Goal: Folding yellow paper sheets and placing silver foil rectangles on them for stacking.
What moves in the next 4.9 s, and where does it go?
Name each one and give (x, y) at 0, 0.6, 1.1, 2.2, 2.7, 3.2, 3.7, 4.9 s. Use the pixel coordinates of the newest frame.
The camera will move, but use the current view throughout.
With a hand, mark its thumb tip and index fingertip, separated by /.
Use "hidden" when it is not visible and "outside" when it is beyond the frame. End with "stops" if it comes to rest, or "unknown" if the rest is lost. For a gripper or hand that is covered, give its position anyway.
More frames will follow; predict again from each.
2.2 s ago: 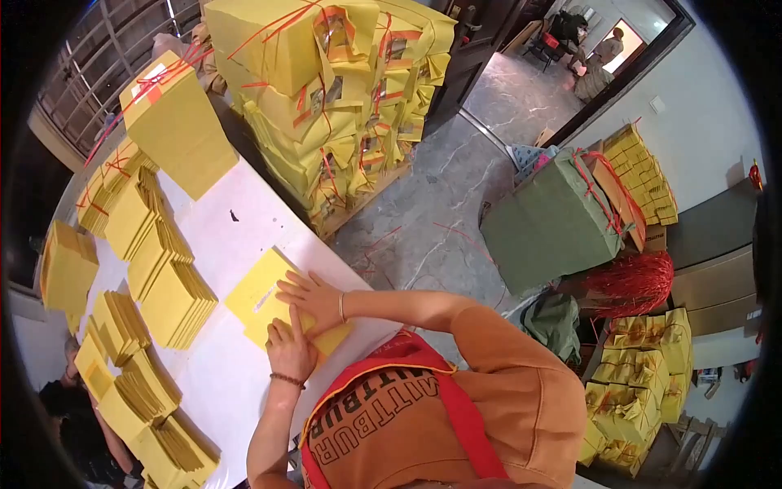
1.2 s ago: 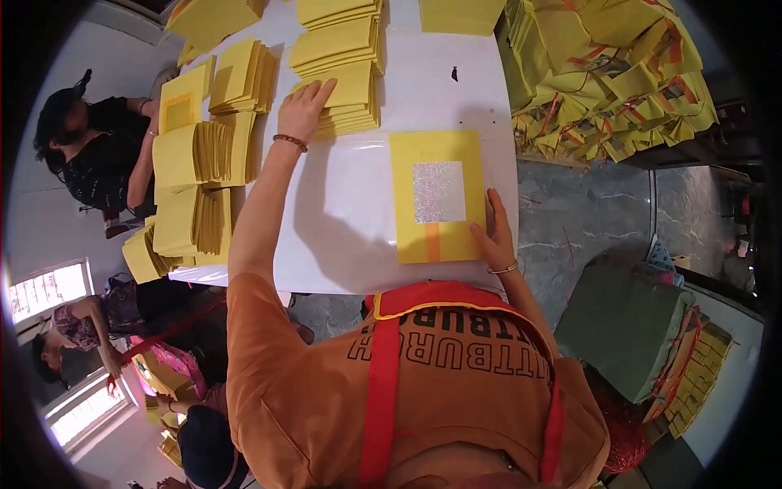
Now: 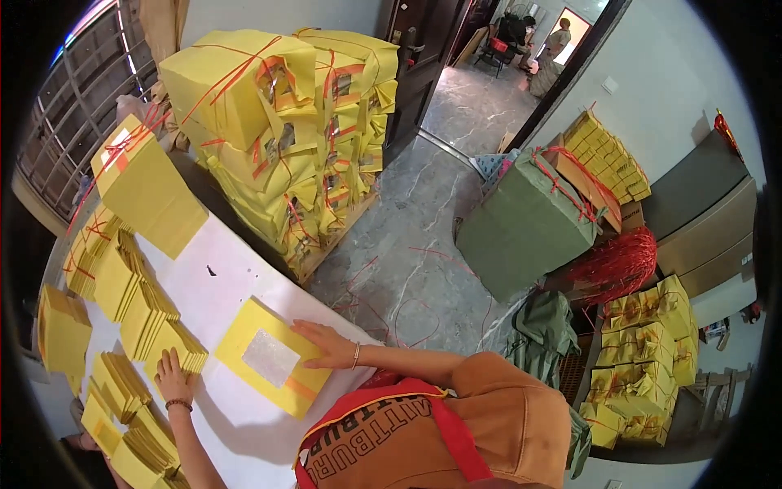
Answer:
left hand: (190, 378)/(171, 346) (255, 393)/(237, 367) (326, 395)/(294, 372) (307, 397)/(302, 393) (299, 392)/(297, 393) (298, 390)/(298, 391) (295, 388)/(296, 389) (290, 405)/(280, 389)
right hand: (306, 366)/(293, 326) (316, 381)/(294, 359) (310, 336)/(294, 319) (319, 348)/(316, 351) (329, 352)/(316, 351) (329, 350)/(317, 350) (327, 353)/(315, 348) (317, 364)/(304, 353)

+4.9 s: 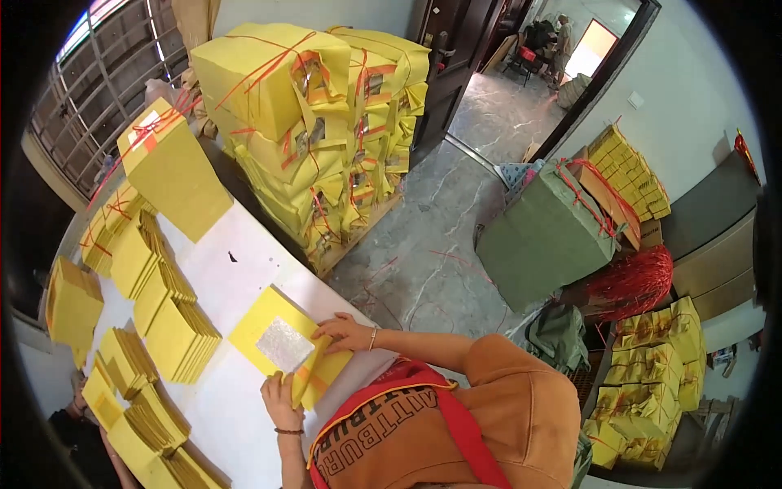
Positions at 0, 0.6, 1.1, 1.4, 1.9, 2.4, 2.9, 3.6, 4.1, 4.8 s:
yellow paper sheets with silver foil: (285, 346) (284, 343) (282, 347) (287, 341) (297, 359) (290, 350) (290, 348) (287, 347) stops
left hand: (297, 394)/(289, 377) (297, 390)/(290, 374) (292, 392)/(285, 377) (293, 385)/(290, 368) (303, 398)/(299, 386) (280, 368)/(281, 365) (273, 367)/(282, 367) (273, 367)/(275, 371) (312, 347)/(286, 328) (293, 351)/(272, 333)
right hand: (329, 355)/(317, 344) (340, 350)/(322, 350) (329, 346)/(314, 347) (329, 336)/(317, 336) (341, 351)/(331, 349) (315, 335)/(308, 319) (313, 331)/(307, 315) (312, 329)/(305, 314) (310, 331)/(304, 315) (304, 371)/(286, 346)

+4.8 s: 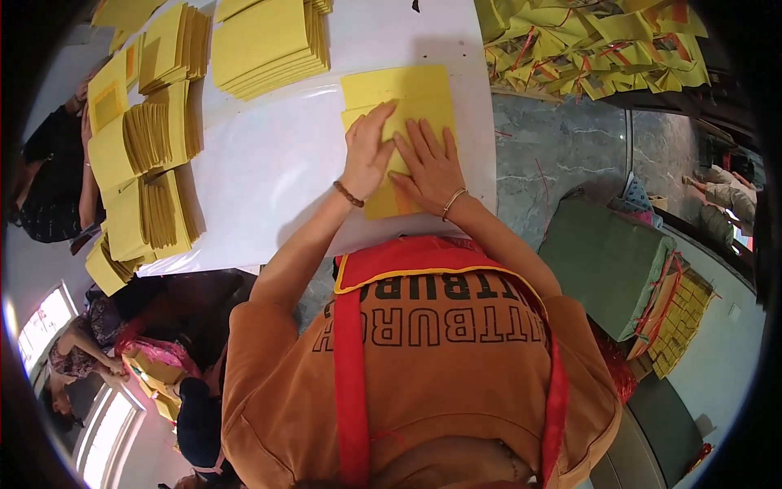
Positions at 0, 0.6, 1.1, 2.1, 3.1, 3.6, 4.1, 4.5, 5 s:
yellow paper sheets with silver foil: (400, 137) (403, 139) (403, 127) (275, 44) (261, 45) stops
left hand: (402, 148)/(398, 111) (400, 180)/(396, 124) (380, 146)/(397, 111) (286, 71)/(272, 44) (324, 87)/(316, 60) (362, 147)/(347, 124) (394, 208)/(396, 194) (390, 190)/(388, 185) (390, 187)/(387, 184)
right hand: (394, 176)/(399, 135) (416, 149)/(432, 105) (448, 141)/(453, 107) (429, 164)/(450, 122) (468, 143)/(478, 112) (479, 136)/(475, 110) (448, 175)/(441, 171) (471, 159)/(445, 167) (474, 163)/(445, 165)

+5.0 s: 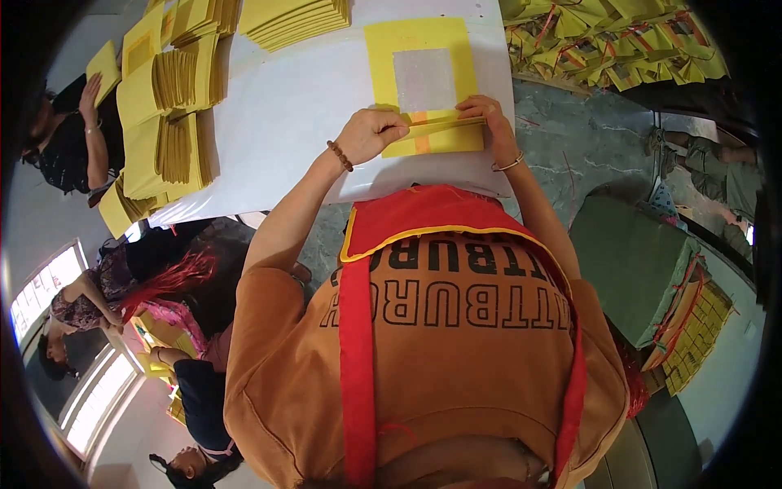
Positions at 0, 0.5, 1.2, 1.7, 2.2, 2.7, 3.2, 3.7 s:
yellow paper sheets with silver foil: (424, 82) (425, 79) (432, 117) (430, 97) stops
left hand: (404, 132)/(402, 131) (399, 131)/(401, 119) (386, 156)/(402, 141) (393, 101)/(387, 105) (394, 96)/(381, 94) (443, 127)/(442, 90) (430, 121)/(427, 80) (433, 139)/(438, 95)
right hand: (490, 111)/(462, 117) (460, 122)/(460, 108) (473, 152)/(464, 136) (467, 118)/(473, 88) (465, 111)/(469, 93) (458, 115)/(468, 87) (429, 127)/(435, 91) (453, 111)/(461, 78)

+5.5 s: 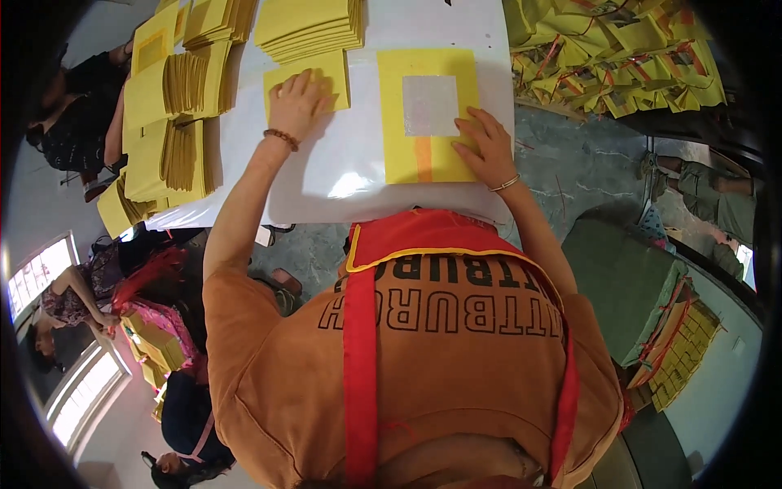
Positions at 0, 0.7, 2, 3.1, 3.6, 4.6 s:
yellow paper sheets with silver foil: (430, 112) (430, 108) (429, 106) (429, 104) (430, 105) (432, 129)
left hand: (326, 102)/(323, 84) (409, 167)/(411, 157) (405, 182)/(423, 169) (402, 155)/(404, 157) (405, 164)/(412, 139) (383, 164)/(405, 149)
right hand: (459, 146)/(460, 122) (479, 137)/(469, 141) (472, 161)/(470, 150) (474, 164)/(470, 134) (471, 153)/(467, 140) (470, 155)/(464, 133)

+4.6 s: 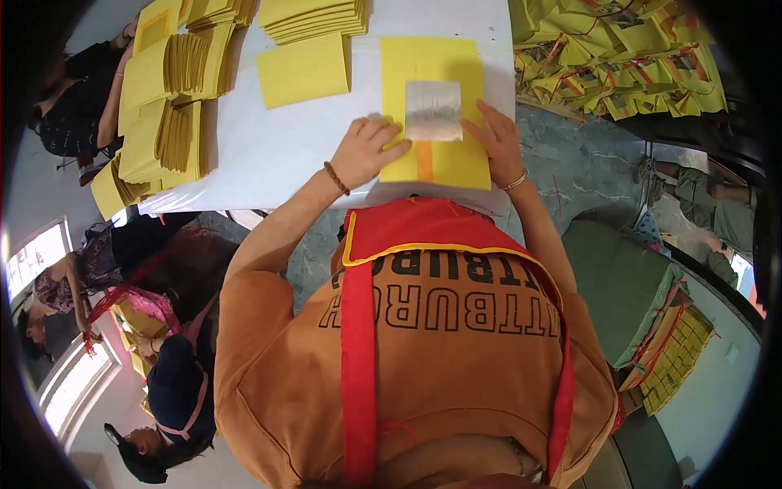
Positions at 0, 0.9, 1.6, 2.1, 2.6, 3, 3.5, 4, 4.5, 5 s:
yellow paper sheets with silver foil: (433, 117) (432, 128) (454, 107) (434, 92) (455, 96) (440, 123) (435, 113) (436, 104) stops
left hand: (382, 150)/(405, 136) (396, 156)/(405, 127) (397, 72)/(384, 35) (414, 100)/(415, 73) (392, 122)/(425, 103) (391, 142)/(414, 131) (398, 144)/(406, 131) (398, 116)/(382, 90) (418, 107)/(415, 76) (440, 124)/(441, 95)
right hand: (471, 145)/(465, 122) (475, 152)/(481, 128) (506, 139)/(500, 82) (486, 118)/(467, 77) (487, 99)/(484, 88) (469, 124)/(470, 114) (475, 154)/(467, 140) (470, 117)/(488, 100) (471, 115)/(489, 102) (434, 162)/(442, 125)

